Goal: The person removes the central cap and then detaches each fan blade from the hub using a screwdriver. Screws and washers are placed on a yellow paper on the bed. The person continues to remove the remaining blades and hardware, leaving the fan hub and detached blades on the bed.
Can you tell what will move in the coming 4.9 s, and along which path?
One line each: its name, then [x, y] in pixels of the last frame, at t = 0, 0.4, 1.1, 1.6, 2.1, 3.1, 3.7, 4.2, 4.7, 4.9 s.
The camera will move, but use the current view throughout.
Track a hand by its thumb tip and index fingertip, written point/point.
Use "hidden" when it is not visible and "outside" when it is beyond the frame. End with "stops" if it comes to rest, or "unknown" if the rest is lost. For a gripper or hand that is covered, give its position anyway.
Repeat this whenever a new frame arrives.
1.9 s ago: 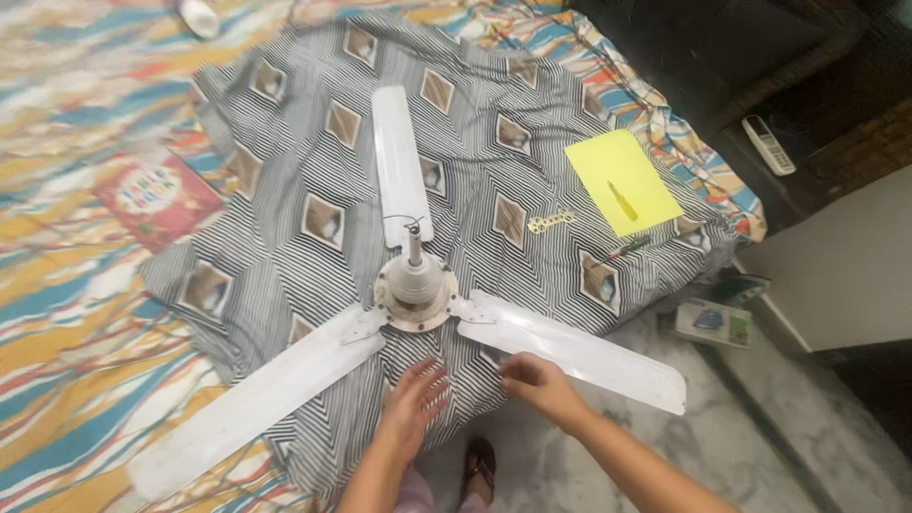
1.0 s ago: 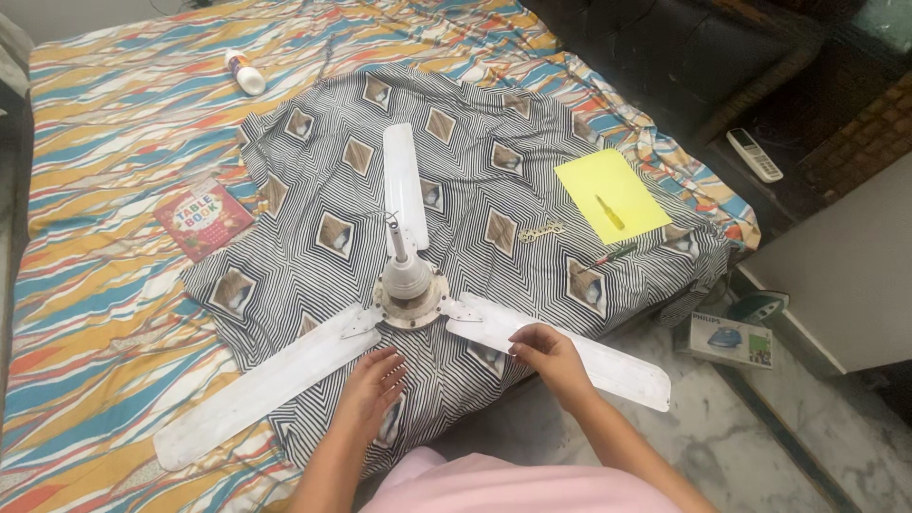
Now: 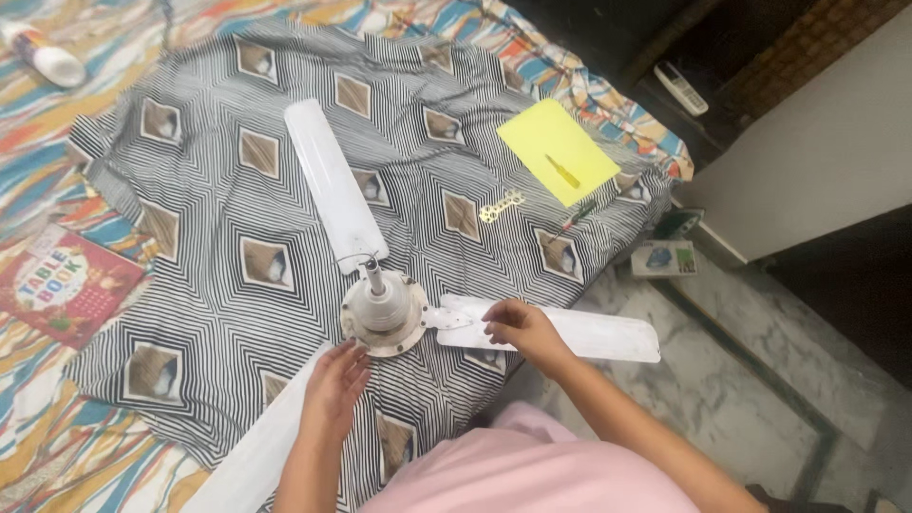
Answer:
white fan canopy cap: [380, 304] [380, 304] [379, 327] [385, 327] [384, 320] [355, 210] [436, 243] [483, 207] [476, 271] [471, 287]
left hand: [349, 354]/[353, 343] [286, 320]/[307, 319] [351, 294]/[368, 304] [373, 299]/[352, 319] [372, 297]/[352, 309] [353, 228]/[296, 164] [435, 271]/[368, 182] [439, 252]/[376, 187] [417, 288]/[397, 257] [445, 296]/[428, 271]
right hand: [492, 331]/[487, 321] [444, 284]/[440, 281] [381, 286]/[397, 297] [379, 293]/[396, 302] [381, 289]/[401, 295] [407, 185]/[392, 168] [488, 210]/[471, 188] [528, 206]/[518, 201] [488, 271]/[489, 272] [479, 286]/[481, 287]

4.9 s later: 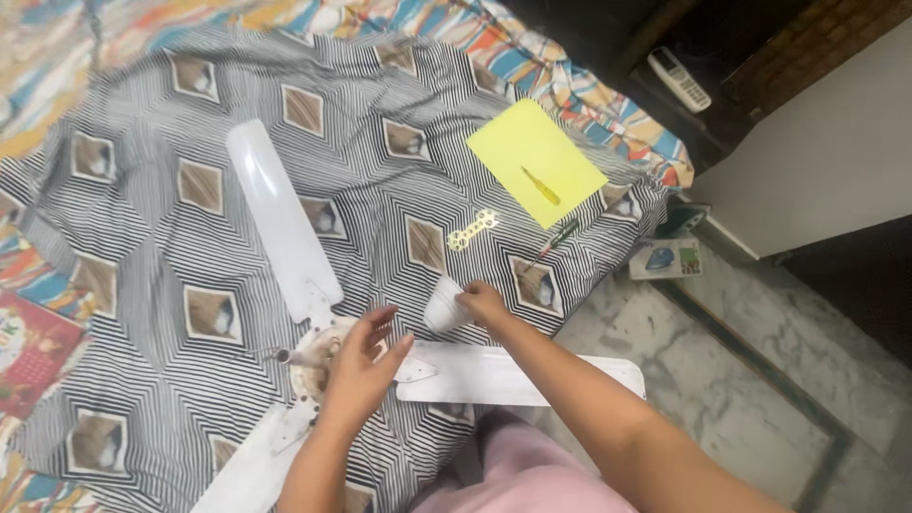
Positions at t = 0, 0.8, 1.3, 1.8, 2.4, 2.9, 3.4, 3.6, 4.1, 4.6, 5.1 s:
white fan canopy cap: [446, 305] [473, 260] [445, 175] [458, 177] stops
yellow screwdriver: [542, 187] [542, 187] [542, 187] [519, 161] [512, 197] [445, 308] [400, 381] [391, 399] [368, 372] [369, 340] [372, 347]
left hand: [408, 342]/[390, 309] [461, 324]/[448, 309] [467, 348]/[453, 339] [479, 348]/[469, 337] [471, 369]/[461, 359] [436, 413]/[428, 399] [389, 439]/[379, 418] [384, 437]/[374, 416] [397, 436]/[389, 417] [412, 401]/[398, 392] [421, 385]/[417, 388]
right hand: [458, 298]/[460, 297] [493, 261]/[486, 261] [461, 180]/[461, 181] [530, 190]/[527, 183] [522, 213]/[529, 201] [470, 297]/[460, 297] [454, 344]/[445, 334] [444, 362]/[438, 346] [423, 356]/[417, 347] [417, 344]/[413, 335] [425, 349]/[415, 335]

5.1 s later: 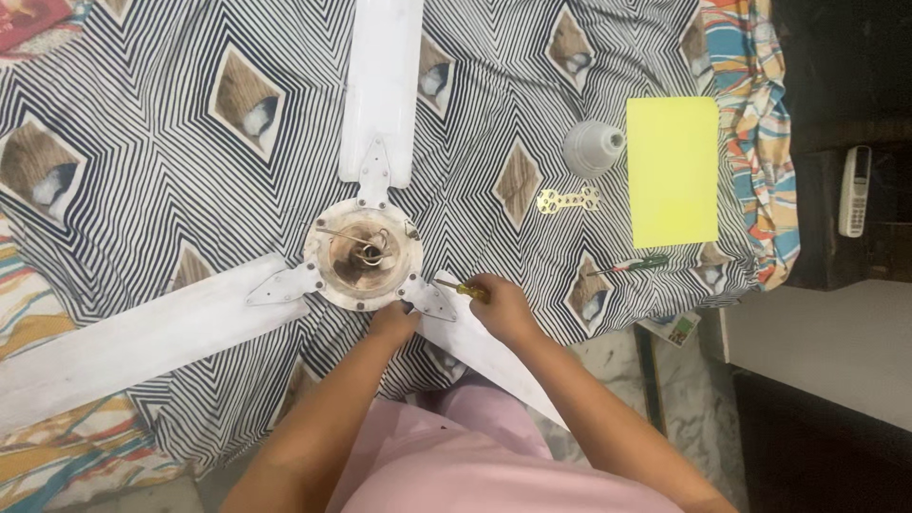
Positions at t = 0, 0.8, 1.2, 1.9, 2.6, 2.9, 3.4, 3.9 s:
yellow screwdriver: [466, 289] [437, 291] [434, 292] [429, 291] [429, 292] [428, 292] [435, 289] [420, 294]
left hand: [419, 314]/[409, 311] [416, 328]/[428, 299] [423, 338]/[426, 295] [420, 335]/[427, 296] [413, 326]/[429, 296] stops
right hand: [476, 301]/[470, 281] [452, 301]/[446, 286] [447, 301]/[443, 284] [434, 295]/[449, 293] [444, 300]/[450, 302] [449, 306]/[452, 302] [442, 285]/[456, 298] [432, 309]/[432, 298]

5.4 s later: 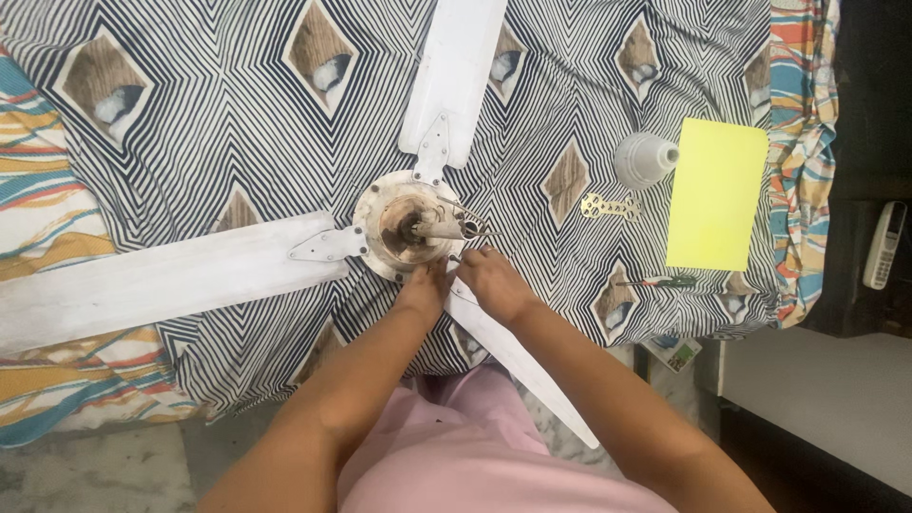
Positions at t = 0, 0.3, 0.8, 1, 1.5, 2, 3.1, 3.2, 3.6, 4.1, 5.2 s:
yellow screwdriver: [459, 259] [463, 259] [461, 258] [460, 262] [465, 260] [463, 259] [464, 261] [464, 260] [455, 257] [456, 259] [523, 255]
right hand: [474, 280]/[466, 273] [474, 265]/[477, 257] [471, 264]/[479, 266] [479, 275]/[473, 270] [478, 263]/[482, 263] [474, 263]/[481, 264] [471, 263]/[486, 260] [472, 261]/[484, 261] [476, 277]/[465, 268] [480, 276]/[475, 274] [532, 261]/[533, 250]

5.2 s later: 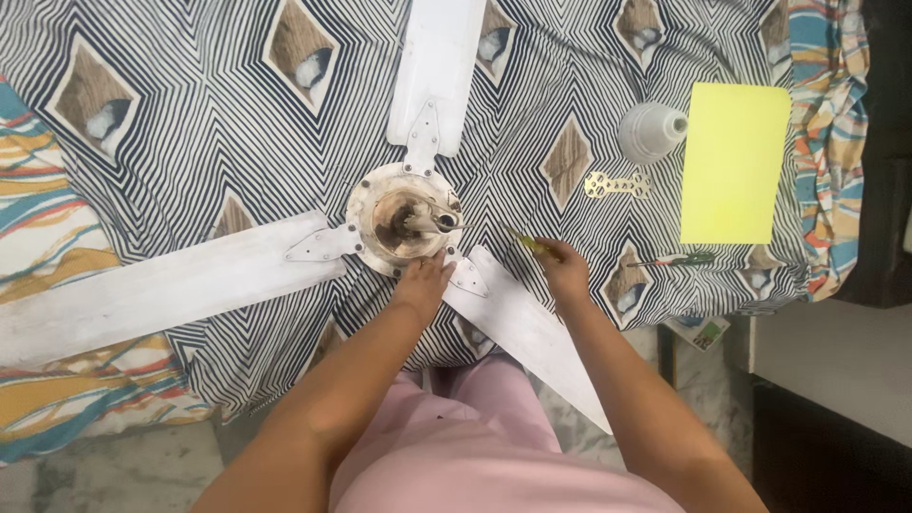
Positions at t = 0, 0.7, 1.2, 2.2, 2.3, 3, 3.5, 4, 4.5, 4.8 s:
small dark blade screw: [450, 251] [451, 252] [448, 253] [620, 374] [637, 417] outside outside [646, 376] [675, 281] [686, 252]
left hand: [431, 290]/[451, 261] [432, 292]/[444, 264] [428, 305]/[441, 280] [615, 401]/[627, 390] [630, 435]/[644, 428] outside outside [590, 451]/[613, 421] [605, 354]/[613, 337] [658, 324]/[664, 313]
right hand: [536, 252]/[537, 240] [455, 256]/[456, 242] [453, 257]/[458, 247] [615, 370]/[604, 352] [630, 403]/[617, 383] [641, 490]/[624, 475] outside [632, 362]/[624, 357] [658, 279]/[651, 278] [667, 256]/[665, 255]

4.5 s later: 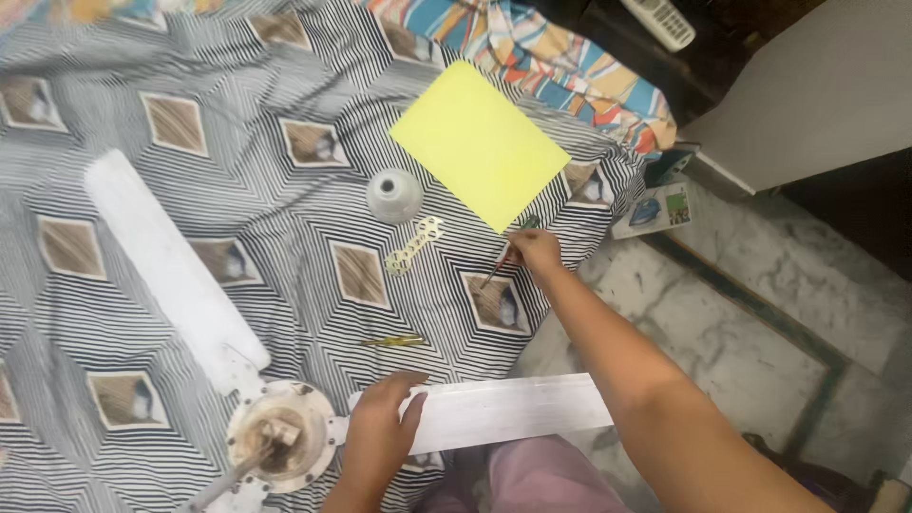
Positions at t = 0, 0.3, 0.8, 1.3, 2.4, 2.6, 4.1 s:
yellow screwdriver: [392, 341] [392, 341] [392, 341] [392, 341] [402, 305] [395, 301] [353, 411]
green-handled screwdriver: [509, 249] [509, 249] [509, 249] [532, 226] [500, 227] stops
small dark blade screw: [509, 237] [511, 197] [512, 182] stops
left hand: [423, 398]/[422, 377] [469, 320]/[469, 307] [469, 380]/[469, 366] [416, 449]/[414, 431] [375, 499]/[365, 479] [369, 479]/[356, 450] [373, 435]/[374, 396]
right hand: [511, 236]/[509, 238] [515, 204]/[516, 202] [523, 212]/[529, 200] [510, 240]/[511, 236] [420, 294]/[418, 277] [411, 311]/[407, 295] [350, 421]/[362, 409]

